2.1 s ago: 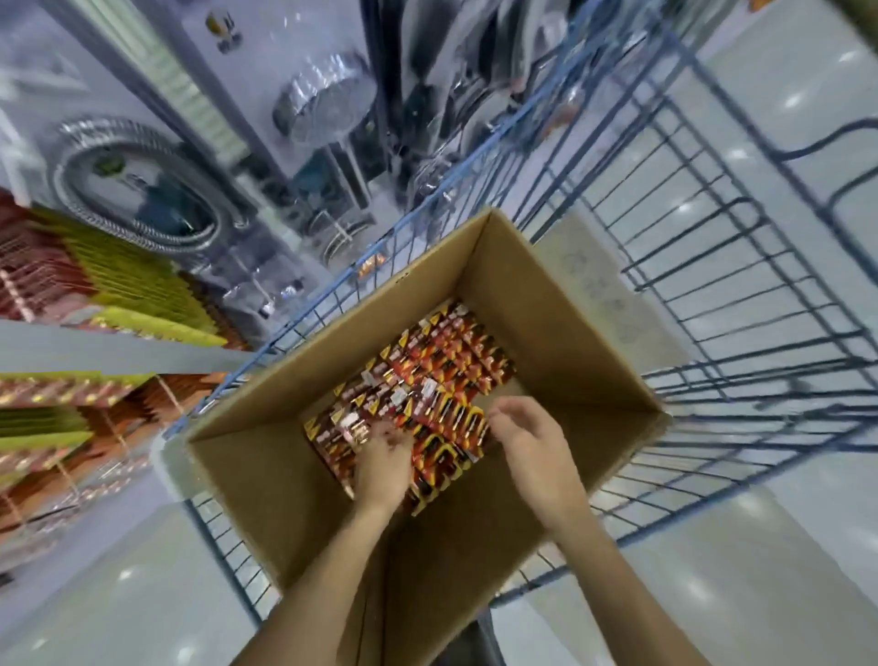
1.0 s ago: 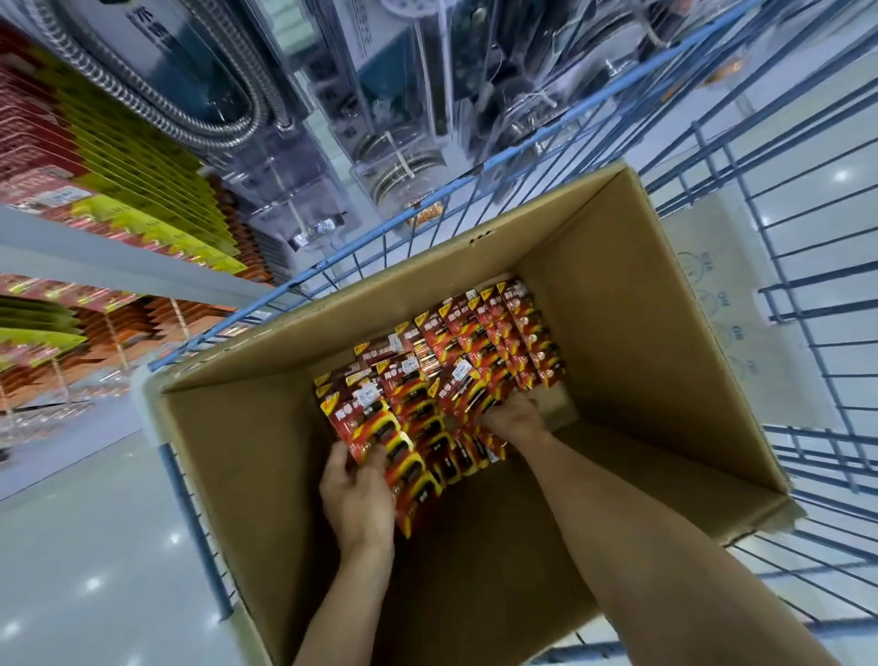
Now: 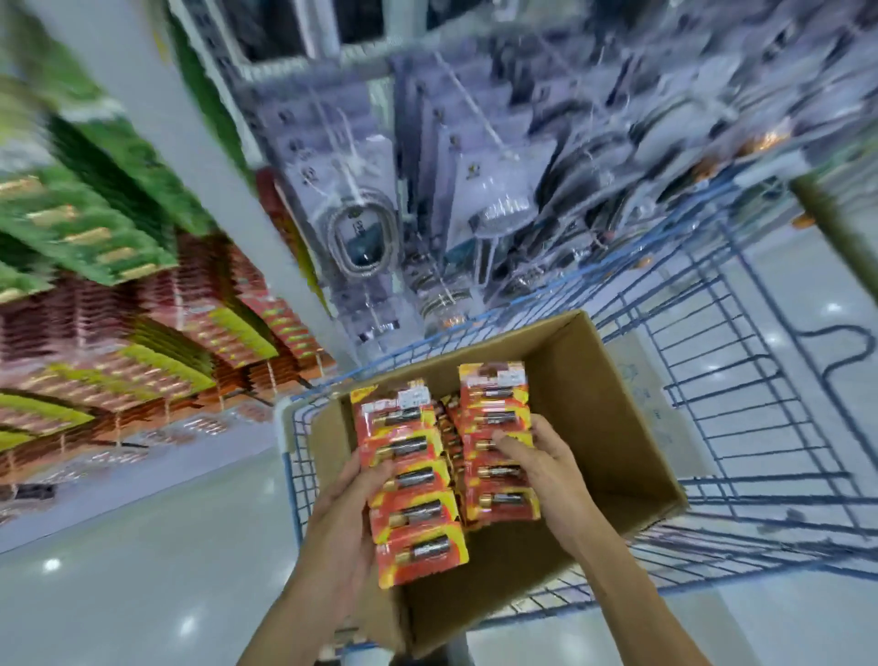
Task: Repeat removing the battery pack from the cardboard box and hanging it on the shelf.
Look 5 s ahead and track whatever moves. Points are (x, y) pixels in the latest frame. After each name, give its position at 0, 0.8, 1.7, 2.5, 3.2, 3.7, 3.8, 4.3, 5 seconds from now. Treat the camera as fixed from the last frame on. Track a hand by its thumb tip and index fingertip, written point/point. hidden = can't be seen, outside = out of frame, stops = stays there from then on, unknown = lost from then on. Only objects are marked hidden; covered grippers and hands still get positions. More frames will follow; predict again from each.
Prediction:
red and yellow battery pack: (409, 483) outside hidden hidden hidden hidden hidden hidden hidden
red and yellow battery pack: (498, 444) outside hidden hidden hidden hidden hidden hidden hidden
left hand: (396, 465)/(395, 443) outside unknown
right hand: (496, 434)/(497, 417) outside unknown

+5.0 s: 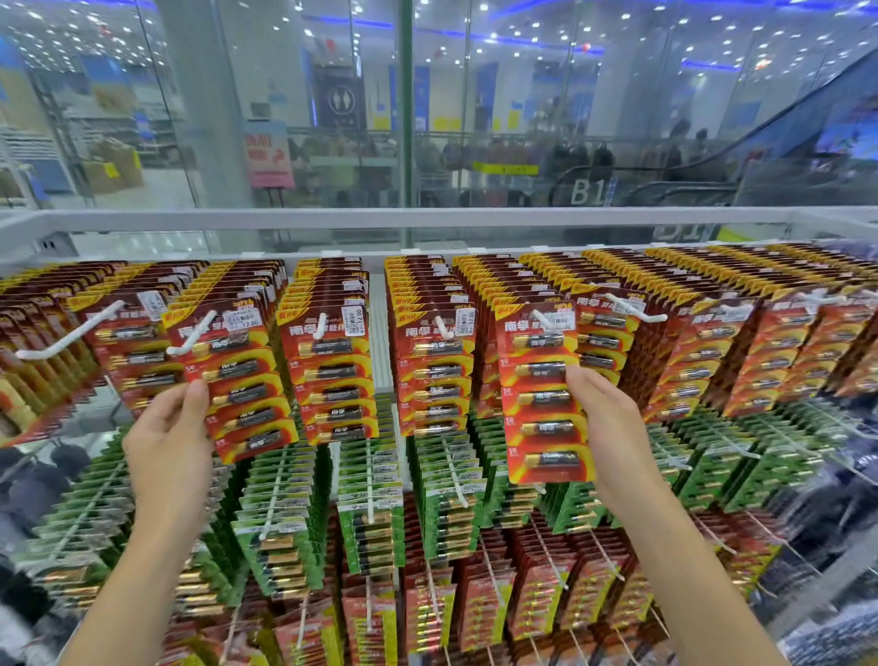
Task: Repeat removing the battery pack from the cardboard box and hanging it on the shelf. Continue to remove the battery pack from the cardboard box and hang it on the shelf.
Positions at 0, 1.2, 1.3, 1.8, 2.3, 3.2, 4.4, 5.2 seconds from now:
red and yellow battery pack: (545, 395) (510, 359) stops
left hand: (197, 381)/(212, 376) (400, 617)/(417, 612) (450, 650)/(468, 649) outside outside outside outside outside
right hand: (570, 366)/(543, 371) outside outside outside outside outside outside outside

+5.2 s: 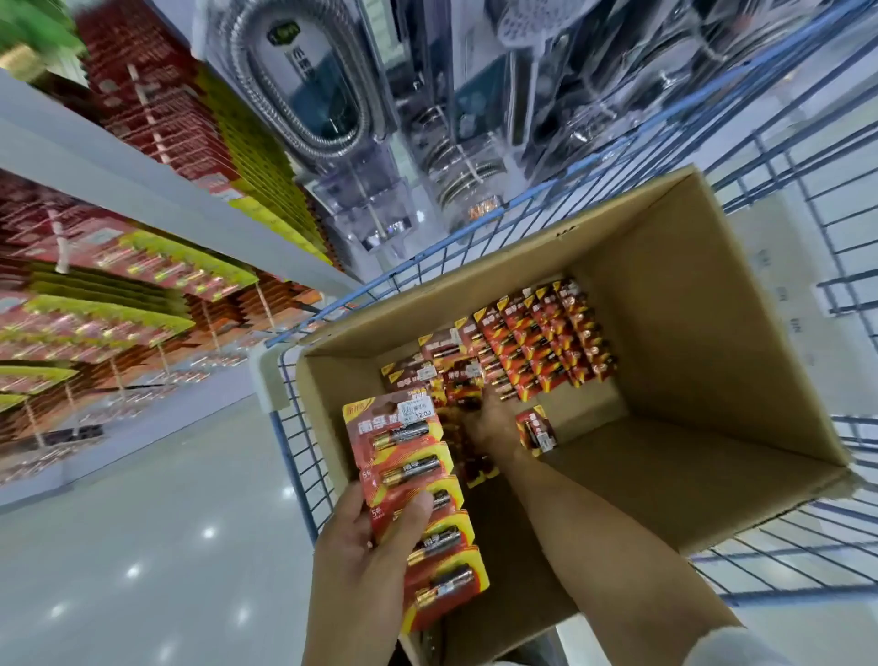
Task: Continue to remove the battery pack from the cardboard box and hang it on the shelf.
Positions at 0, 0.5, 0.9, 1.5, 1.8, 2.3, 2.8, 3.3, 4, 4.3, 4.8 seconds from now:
red and yellow battery pack: (416, 505) (258, 582) outside hidden hidden hidden hidden hidden hidden hidden hidden
red and yellow battery pack: (468, 405) (478, 479) hidden hidden hidden hidden hidden hidden hidden hidden hidden
left hand: (421, 485)/(398, 470) (191, 591)/(214, 529) unknown
right hand: (455, 409)/(472, 392) (470, 435)/(477, 393) unknown

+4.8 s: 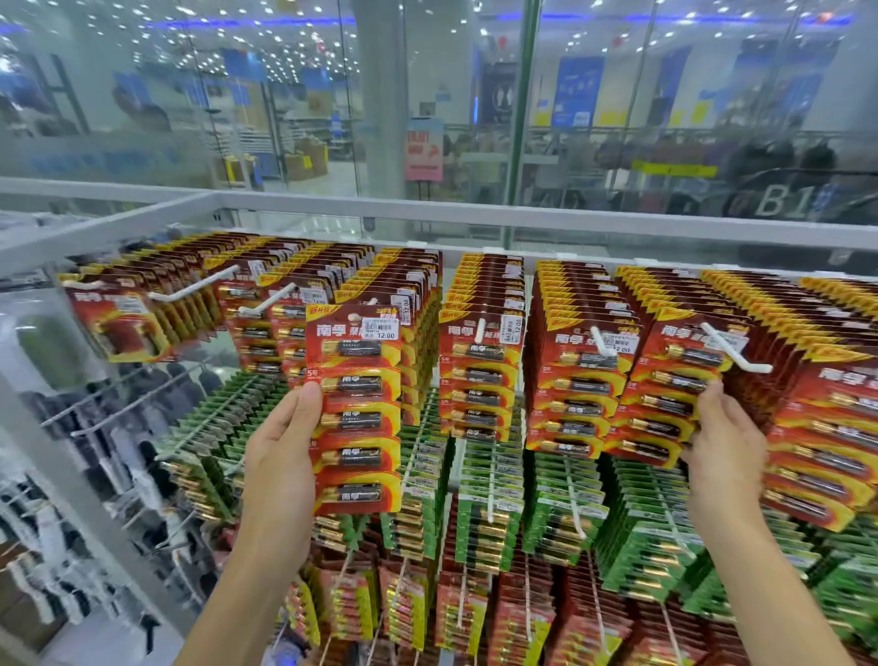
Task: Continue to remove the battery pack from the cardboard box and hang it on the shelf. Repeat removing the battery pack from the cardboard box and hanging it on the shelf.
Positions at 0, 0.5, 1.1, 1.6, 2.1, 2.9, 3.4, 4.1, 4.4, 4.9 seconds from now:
red and yellow battery pack: (354, 411) (368, 386) (373, 369) stops
left hand: (314, 390)/(348, 386) (338, 354)/(371, 364) (341, 455)/(355, 450) outside outside outside outside outside outside outside
right hand: (712, 380)/(713, 387) (720, 381)/(719, 385) (685, 478)/(685, 463) outside unknown

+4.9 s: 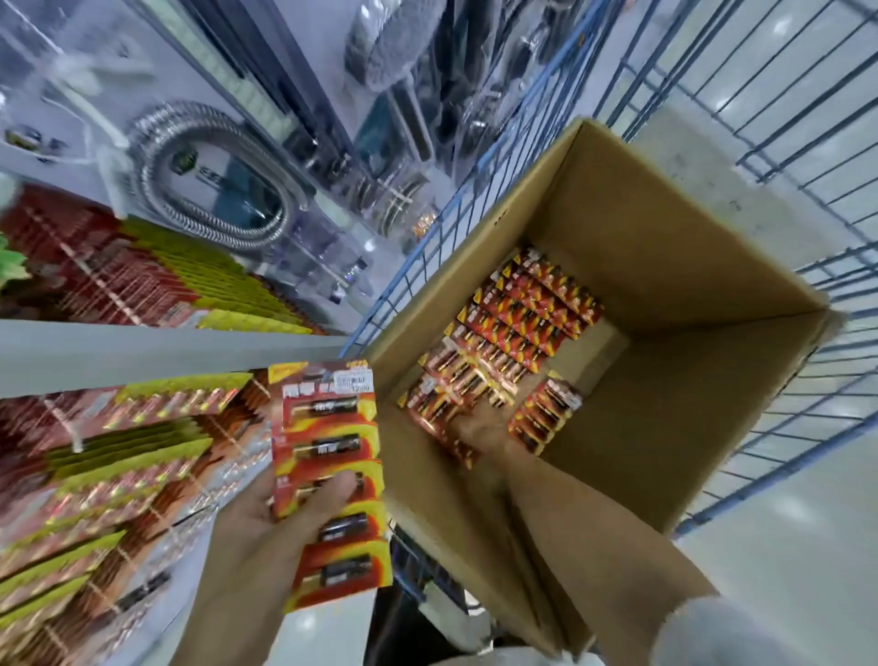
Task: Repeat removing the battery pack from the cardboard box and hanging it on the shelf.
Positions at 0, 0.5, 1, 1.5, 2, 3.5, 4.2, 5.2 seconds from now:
red and yellow battery pack: (329, 481) (318, 443) (321, 440) (331, 466) outside hidden hidden hidden
red and yellow battery pack: (464, 383) (464, 383) (459, 384) (480, 408) (466, 640) hidden hidden hidden
left hand: (364, 474)/(349, 453) (333, 468)/(340, 426) (332, 466)/(340, 425) (338, 471)/(341, 436) outside/(112, 642) unknown
right hand: (446, 424)/(460, 424) (459, 407)/(484, 385) (453, 405)/(493, 374) (464, 399)/(477, 388) outside/(465, 598) unknown

